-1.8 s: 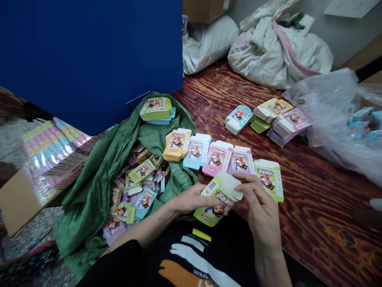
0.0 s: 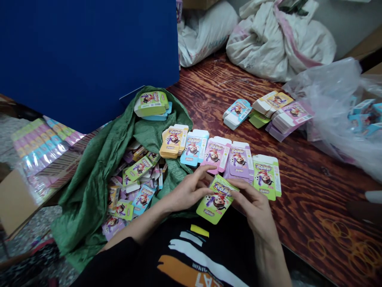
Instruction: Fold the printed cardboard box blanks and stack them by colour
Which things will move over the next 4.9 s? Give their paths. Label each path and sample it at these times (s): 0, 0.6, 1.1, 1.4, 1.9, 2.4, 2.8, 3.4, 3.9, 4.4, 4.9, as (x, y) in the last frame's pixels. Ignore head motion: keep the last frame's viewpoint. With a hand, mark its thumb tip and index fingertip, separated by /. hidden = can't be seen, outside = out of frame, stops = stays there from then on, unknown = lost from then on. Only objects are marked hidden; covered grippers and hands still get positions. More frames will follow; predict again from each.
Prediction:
green printed box blank: (215, 200) (198, 197) (144, 182) stops
yellow printed box blank: (174, 139) (174, 139) (174, 139) (174, 139) (174, 139) (172, 133) (163, 140) (206, 187) (207, 192) (205, 191) (221, 191)
left hand: (215, 193)/(218, 170) (192, 186)/(198, 176) (165, 149)/(165, 137) (183, 141)/(179, 129) (181, 142)/(177, 130) (178, 144)/(174, 124) (185, 155)/(181, 126) (201, 176)/(218, 175) (221, 203)/(223, 194) (210, 179)/(218, 185) (215, 190)/(219, 165)
right hand: (230, 189)/(225, 184) (233, 189)/(226, 181) (260, 176)/(256, 173) (248, 171)/(252, 164) (248, 171)/(251, 163) (254, 173)/(257, 165) (231, 166)/(237, 152) (223, 177)/(223, 164) (224, 175)/(221, 184) (223, 180)/(217, 176) (235, 176)/(242, 169)

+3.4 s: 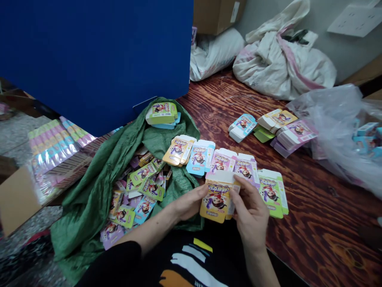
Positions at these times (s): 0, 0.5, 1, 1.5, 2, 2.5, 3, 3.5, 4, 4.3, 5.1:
yellow printed box blank: (217, 199) (216, 204) (215, 203) (230, 204) (223, 206) (219, 208) (215, 211) (142, 179) stops
yellow printed box blank: (180, 150) (180, 150) (180, 150) (180, 150) (180, 150) (180, 150) (180, 150) (180, 150) (185, 146) (190, 157) (208, 199)
left hand: (210, 187)/(225, 187) (230, 216)/(230, 207) (219, 191)/(224, 197) (223, 202)/(227, 177) (221, 199)/(220, 181) (217, 202)/(223, 183) (218, 204)/(225, 189) (154, 164)/(152, 148) (187, 157)/(177, 134) (195, 171)/(189, 142) (219, 213)/(217, 203)
right hand: (231, 189)/(231, 177) (232, 188)/(228, 197) (231, 193)/(224, 188) (243, 190)/(249, 183) (237, 190)/(235, 181) (230, 192)/(230, 194) (227, 200)/(221, 195) (219, 192)/(214, 187) (205, 201)/(198, 199) (208, 181)/(207, 169) (230, 189)/(219, 192)

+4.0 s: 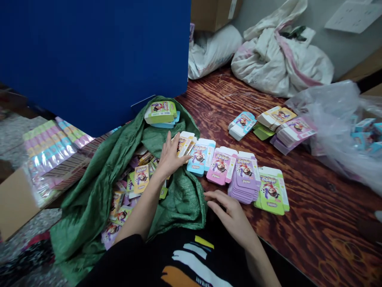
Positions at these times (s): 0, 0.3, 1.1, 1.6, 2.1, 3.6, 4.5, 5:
yellow printed box blank: (185, 145) (191, 156) (211, 198) (220, 201) (221, 207) (205, 208) (149, 187) (149, 187)
yellow printed box blank: hidden hidden (179, 150) (179, 150) (179, 150) (179, 150) (178, 149) (209, 188)
left hand: (188, 156)/(177, 134) (196, 170)/(190, 141) (222, 213)/(219, 202) (219, 195)/(219, 182) (219, 203)/(218, 182) (200, 197)/(204, 184) (178, 157)/(174, 138) (215, 203)/(214, 171)
right hand: (207, 201)/(200, 199) (211, 180)/(209, 169) (232, 188)/(221, 191) (233, 187)/(237, 182) (235, 189)/(233, 180) (230, 205)/(223, 188) (214, 194)/(207, 192) (218, 184)/(216, 188)

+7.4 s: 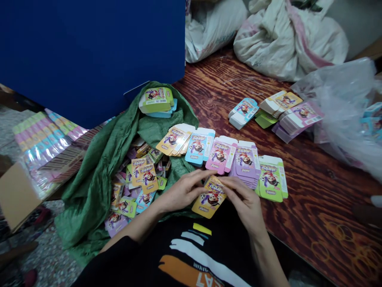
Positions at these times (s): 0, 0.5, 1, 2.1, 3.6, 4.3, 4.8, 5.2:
yellow printed box blank: (209, 198) (154, 177) stops
green printed box blank: (272, 177) (272, 177) (281, 179) (215, 189) (222, 192) (220, 204) (217, 202) (184, 193)
left hand: (209, 188)/(218, 173) (155, 168)/(157, 153) (194, 175)/(200, 157) (232, 206)/(237, 191) (216, 189)/(225, 177) (219, 198)/(222, 174) (217, 195)/(226, 182) (181, 185)/(187, 174)
right hand: (223, 188)/(217, 181) (262, 179)/(264, 170) (268, 183)/(282, 175) (231, 183)/(227, 182) (239, 181)/(239, 171) (235, 190)/(232, 190) (234, 192)/(227, 189) (269, 182)/(268, 173)

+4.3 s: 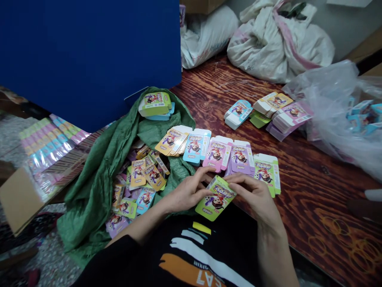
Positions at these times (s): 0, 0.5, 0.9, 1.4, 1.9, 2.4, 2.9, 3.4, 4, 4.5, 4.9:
green printed box blank: (215, 199) (213, 198) (181, 190) (163, 194) (145, 198) stops
green printed box blank: (266, 173) (266, 173) (266, 173) (272, 175) (234, 192) (231, 190) (243, 185) (247, 196) (238, 196) (223, 199) (149, 188)
left hand: (214, 192)/(217, 170) (212, 189)/(221, 178) (177, 181)/(183, 171) (184, 168)/(188, 152) (233, 174)/(246, 180) (247, 208)/(239, 193) (243, 177)/(241, 178) (245, 192)/(242, 174) (239, 193)/(242, 172) (230, 193)/(238, 185) (164, 169)/(165, 156)
right hand: (228, 183)/(226, 185) (228, 186)/(221, 184) (261, 176)/(261, 169) (270, 175)/(285, 169) (242, 181)/(247, 171) (252, 177)/(245, 194) (256, 175)/(251, 170) (263, 178)/(262, 166) (254, 182)/(252, 184) (242, 193)/(234, 188) (262, 175)/(259, 167)

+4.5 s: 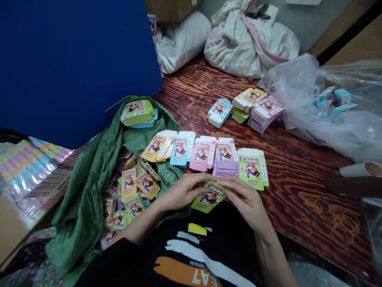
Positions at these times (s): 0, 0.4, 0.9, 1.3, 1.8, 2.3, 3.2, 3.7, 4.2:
green printed box blank: (209, 197) (137, 197) (149, 182) stops
green printed box blank: (252, 168) (252, 168) (250, 166) (222, 178) (204, 187) (206, 190) (214, 189) (210, 195) (198, 205)
left hand: (213, 191)/(221, 181) (147, 177)/(149, 163) (195, 184)/(203, 165) (216, 175)/(224, 162) (219, 192)/(222, 183) (209, 179)/(217, 184) (212, 186)/(211, 173) (210, 191)/(209, 172) (202, 196)/(208, 185)
right hand: (223, 189)/(216, 185) (242, 168)/(240, 161) (243, 169)/(257, 158) (220, 179)/(231, 157) (218, 170)/(217, 177) (221, 177)/(215, 174) (226, 173)/(227, 162) (217, 177)/(218, 178) (211, 193)/(205, 192)

